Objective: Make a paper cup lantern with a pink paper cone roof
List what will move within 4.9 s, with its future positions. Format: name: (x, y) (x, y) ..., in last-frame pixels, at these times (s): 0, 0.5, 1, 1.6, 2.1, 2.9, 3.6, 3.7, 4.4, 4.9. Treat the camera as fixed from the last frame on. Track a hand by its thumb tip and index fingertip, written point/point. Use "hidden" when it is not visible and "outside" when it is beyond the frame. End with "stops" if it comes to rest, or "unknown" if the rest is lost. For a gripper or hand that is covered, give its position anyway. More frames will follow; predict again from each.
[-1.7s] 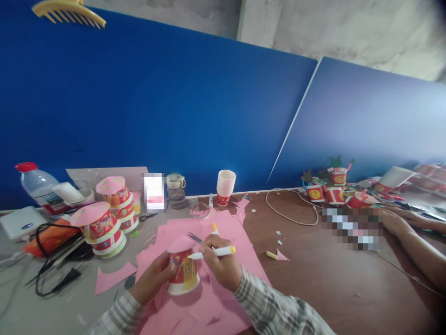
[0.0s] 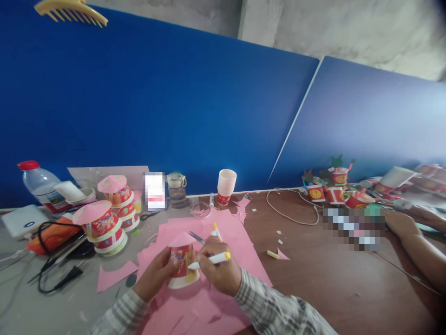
red printed paper cup: (183, 266) (183, 266) (181, 264) (182, 262) (181, 260) (184, 256) (185, 256) (186, 256) (183, 252) (182, 254)
white marker with yellow end: (210, 261) (209, 262) (208, 268) (223, 241) (216, 253) (203, 261) (202, 263) (202, 263) (217, 266) (216, 263)
left hand: (179, 260)/(184, 248) (180, 260)/(184, 247) (179, 259)/(183, 246) (172, 259)/(182, 243) (170, 257)/(178, 242) (173, 251)/(179, 240) (183, 262)/(184, 243) (182, 263)/(184, 243) (181, 260)/(183, 238) (185, 257)/(179, 243)
right hand: (199, 252)/(201, 267) (198, 256)/(200, 270) (196, 264)/(199, 278) (212, 236)/(207, 234) (203, 250)/(199, 237) (196, 266)/(194, 244) (194, 265)/(190, 245) (195, 266)/(190, 246) (200, 266)/(197, 264) (203, 254)/(199, 244)

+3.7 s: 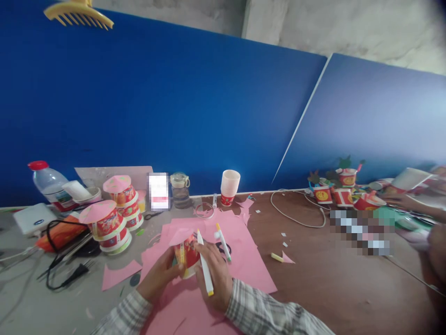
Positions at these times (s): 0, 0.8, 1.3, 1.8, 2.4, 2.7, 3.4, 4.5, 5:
red printed paper cup: (189, 258) (186, 253) (186, 255) (180, 250) stops
white marker with yellow end: (205, 264) (219, 268) (218, 265) (220, 256) (229, 256) (220, 254) (215, 255) (210, 267) (207, 265)
teal marker cap: hidden hidden hidden hidden (179, 258) (187, 264) (190, 270) (193, 284) (191, 278)
left hand: (186, 264)/(187, 243) (184, 261)/(186, 239) (188, 258)/(182, 244) (173, 252)/(167, 232) (183, 266)/(175, 240) (193, 272)/(185, 245) (194, 275)/(189, 249) (199, 283)/(199, 260) (188, 280)/(195, 271)
right hand: (198, 267)/(194, 247) (203, 268)/(200, 265) (206, 256)/(202, 245) (208, 250)/(208, 236) (226, 253)/(208, 245) (211, 248)/(207, 255) (204, 254)/(204, 261) unknown

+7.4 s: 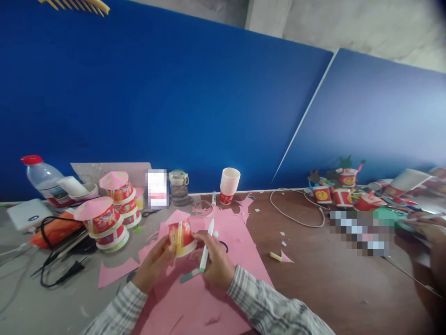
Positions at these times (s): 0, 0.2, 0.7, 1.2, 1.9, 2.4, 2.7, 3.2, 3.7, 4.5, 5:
white marker with green end: (207, 247) (209, 247) (207, 249) (216, 251) (213, 256) (215, 253) (214, 258) stops
left hand: (173, 247)/(178, 233) (170, 245)/(183, 235) (173, 248)/(178, 236) (166, 244)/(171, 246) (171, 247)/(177, 247) (171, 247)/(178, 247) (171, 247)/(176, 247) stops
right hand: (196, 256)/(192, 237) (195, 253)/(193, 238) (195, 254)/(192, 238) (217, 247)/(199, 246) (200, 255)/(196, 252) (201, 250)/(198, 248) (199, 254)/(196, 250) (198, 258)/(193, 250) (198, 256)/(193, 250) stops

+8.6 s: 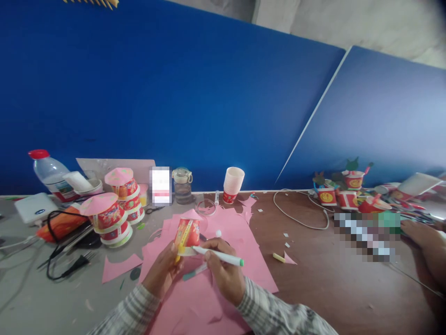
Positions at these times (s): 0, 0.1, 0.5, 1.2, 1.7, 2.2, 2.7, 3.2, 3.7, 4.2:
white marker with green end: (219, 256) (220, 255) (216, 258) (220, 254) (220, 256) (220, 255) (223, 256) (216, 273) (216, 271) (216, 269)
right hand: (207, 252)/(201, 251) (208, 252)/(202, 250) (206, 254)/(200, 254) (209, 251)/(203, 250) (208, 251)/(203, 251) (208, 252)/(203, 252) (212, 253)/(206, 252) (201, 266)/(195, 260) stops

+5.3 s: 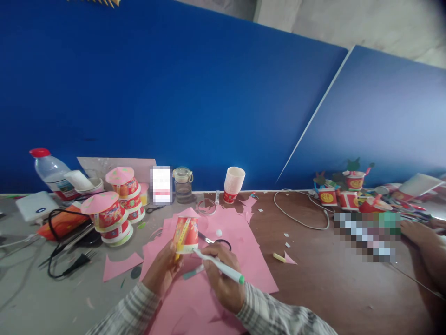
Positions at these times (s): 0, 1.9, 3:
red printed paper cup: (186, 235) (198, 245) (173, 228)
pink paper cone roof: (189, 212) hidden (198, 227)
white marker with green end: (220, 265) (219, 241) (231, 225)
left hand: (174, 244)/(180, 247) (191, 271)/(196, 239) (173, 243)/(171, 229)
right hand: (207, 259)/(202, 255) (202, 245)/(212, 222) (222, 225)/(221, 212)

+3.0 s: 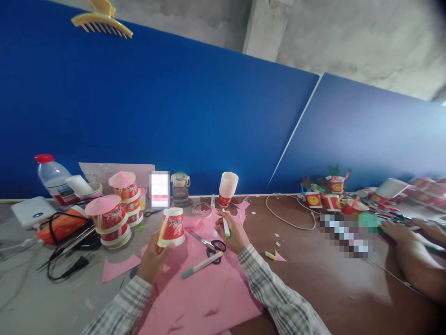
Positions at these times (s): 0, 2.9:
red printed paper cup: (172, 228) (179, 247)
white marker with green end: (226, 225) (215, 204)
left hand: (173, 242)/(171, 230) (156, 237)/(164, 232)
right hand: (218, 226)/(217, 214) (209, 206)/(207, 196)

